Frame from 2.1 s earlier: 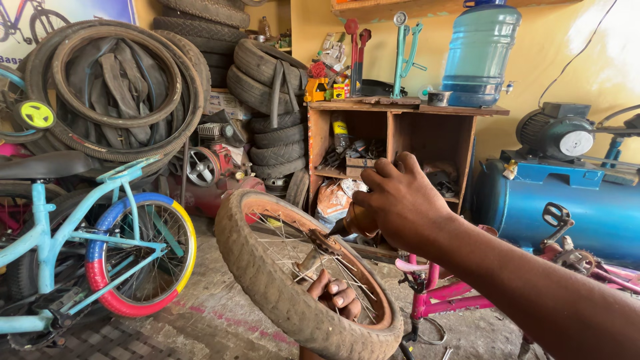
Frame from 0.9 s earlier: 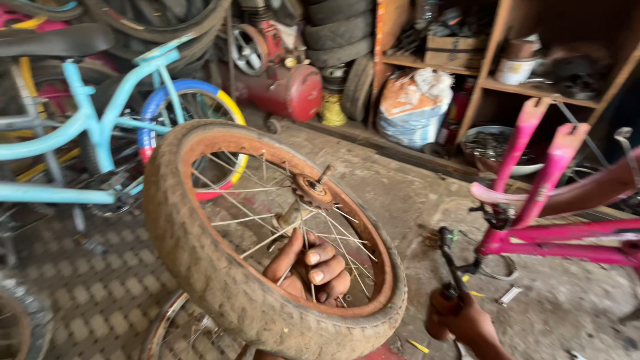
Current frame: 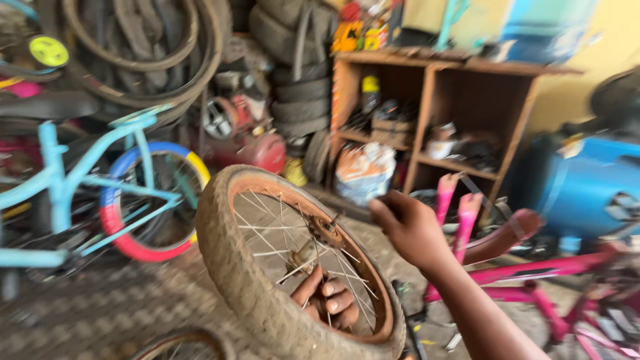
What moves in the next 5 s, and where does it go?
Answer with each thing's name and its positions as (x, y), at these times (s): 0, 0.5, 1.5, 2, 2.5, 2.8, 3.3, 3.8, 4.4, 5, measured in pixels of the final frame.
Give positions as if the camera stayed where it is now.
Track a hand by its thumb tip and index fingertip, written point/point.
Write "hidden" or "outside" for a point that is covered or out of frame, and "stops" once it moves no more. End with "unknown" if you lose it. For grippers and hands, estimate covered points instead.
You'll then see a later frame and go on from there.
small rusty bicycle wheel: (300, 268) (309, 242) (284, 231) (288, 227) (298, 229) (295, 229) (301, 232) (302, 234) (305, 236) (322, 236)
left hand: (314, 271)/(325, 280) (337, 255)/(339, 291) (311, 257)/(316, 282) (312, 260)/(316, 279) (318, 264)/(329, 277) (318, 263)/(330, 275) (331, 262)/(337, 289) (328, 263)/(335, 283) (327, 263)/(332, 281) (354, 274)/(360, 272)
right hand: (376, 207)/(382, 217) (356, 185)/(365, 185) (344, 184)/(365, 203) (347, 185)/(359, 201) (359, 195)/(372, 205) (344, 219)/(350, 196) (359, 227)/(349, 206) (369, 208)/(369, 198) (370, 224)/(368, 192) (382, 210)/(403, 219)

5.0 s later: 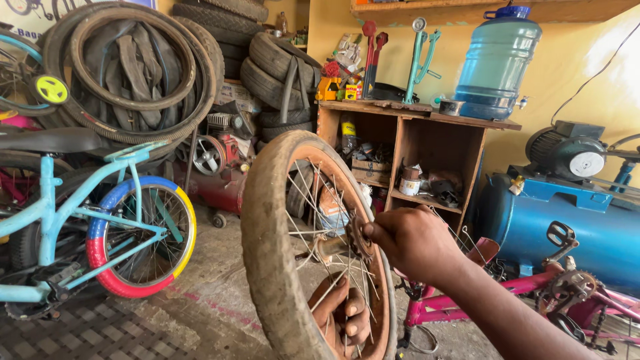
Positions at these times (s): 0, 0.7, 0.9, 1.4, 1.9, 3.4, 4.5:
small rusty bicycle wheel: (320, 252) (322, 277) (296, 292) (279, 309) (265, 300) (307, 249) (285, 267)
brown oil bottle: hidden hidden (382, 351) (382, 351) (382, 351) (387, 192) (393, 335)
left hand: (346, 284)/(351, 284) (365, 301)/(353, 291) (344, 311)/(322, 298) (318, 341)/(298, 322) (311, 331)/(292, 313) (358, 285)/(339, 263) (346, 308)/(330, 283)
right hand: (369, 229)/(385, 237) (355, 247)/(355, 246) (375, 257)/(367, 258) outside unknown

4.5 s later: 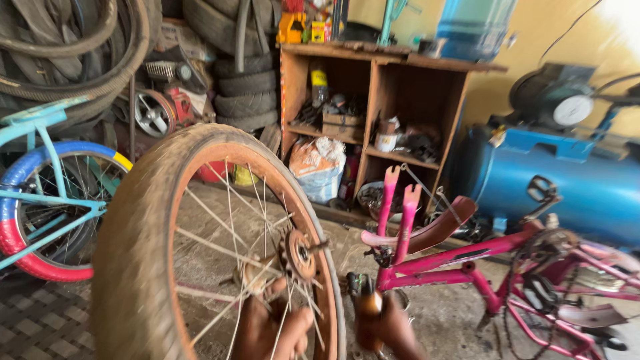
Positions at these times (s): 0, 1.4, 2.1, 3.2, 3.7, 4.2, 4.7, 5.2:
small rusty bicycle wheel: (228, 270) (375, 264) (387, 252) (302, 188) (363, 200) (398, 207) (525, 171) (476, 163)
brown oil bottle: (369, 316) hidden hidden outside outside outside hidden hidden
round metal spoke wrench: hidden hidden hidden outside outside outside outside (584, 209)
left hand: (306, 315)/(288, 282) (424, 303)/(387, 273) (392, 284)/(350, 270) (221, 254)/(230, 255) (316, 231)/(305, 237) (357, 231)/(338, 232) (470, 177)/(422, 181) (449, 170)/(420, 174)
right hand: (359, 317)/(377, 296) (451, 266)/(444, 261) (517, 224)/(461, 224) (432, 252)/(416, 247) unknown

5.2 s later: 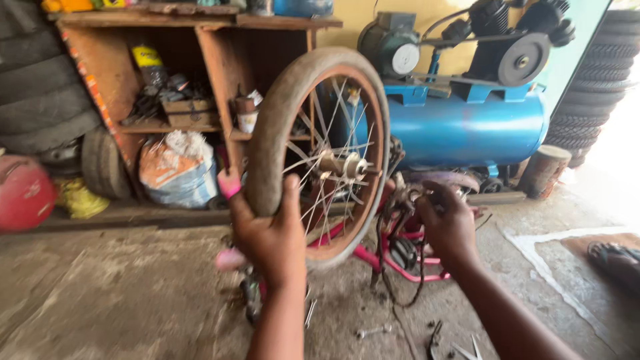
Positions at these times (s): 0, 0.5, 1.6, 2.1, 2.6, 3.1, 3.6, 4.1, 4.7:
small rusty bicycle wheel: (320, 162) (316, 182) (317, 184) (323, 173) stops
round metal spoke wrench: (424, 196) hidden (333, 160) (275, 140) (292, 138) (299, 151) (315, 126) (297, 119) (291, 141)
left hand: (291, 178)/(264, 187) (281, 193)/(263, 197) (264, 207)/(241, 193) (251, 175)/(252, 164) (260, 163)/(261, 158) (265, 168)/(262, 161) (263, 166)/(261, 159) (268, 167)/(265, 163) (265, 171)/(261, 165)
right hand: (422, 203)/(424, 191) (432, 194)/(432, 185) (332, 199)/(335, 187) (285, 195)/(287, 179) (295, 189)/(303, 179) (302, 198)/(307, 187) (308, 180)/(311, 171) (310, 155)/(304, 155) (308, 188)/(299, 176)

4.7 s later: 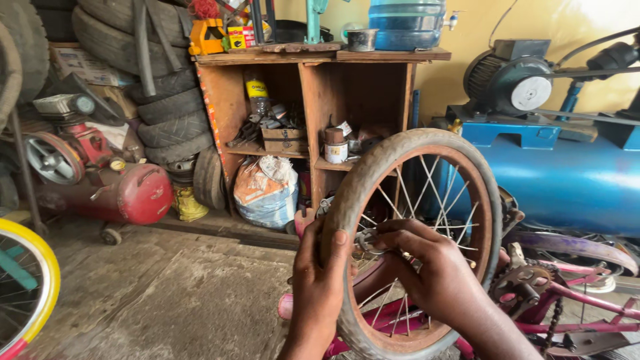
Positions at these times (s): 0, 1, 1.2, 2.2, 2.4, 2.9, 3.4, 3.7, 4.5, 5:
round metal spoke wrench: (371, 242) (379, 232) (379, 234) (373, 233) (376, 227) (388, 227) (371, 241) (366, 244) stops
right hand: (387, 259)/(378, 243) (376, 251)/(386, 239) (372, 254)/(390, 239) (383, 238)/(380, 227) (382, 237)/(384, 230) (386, 237)/(385, 226) (372, 235)/(373, 225) (371, 247)/(368, 232) (365, 257)/(363, 232) (369, 262)/(365, 230)

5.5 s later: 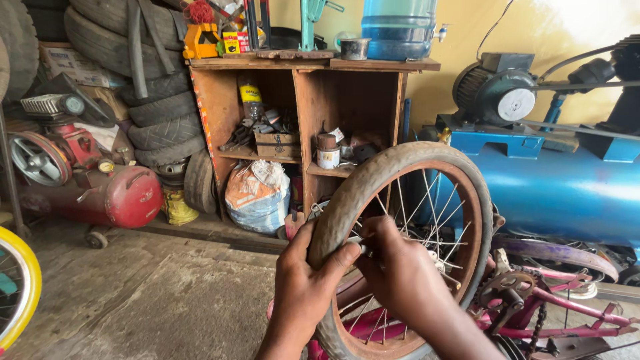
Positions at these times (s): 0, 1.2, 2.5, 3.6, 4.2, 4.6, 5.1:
round metal spoke wrench: (357, 245) (347, 250) (342, 254) stops
left hand: (353, 247)/(337, 228) (327, 237)/(326, 226) stops
right hand: (362, 261)/(366, 235) (351, 259)/(356, 244) (352, 260)/(352, 249) (343, 267)/(351, 264) (342, 273)/(343, 242) (350, 267)/(357, 245) (352, 265)/(359, 249)

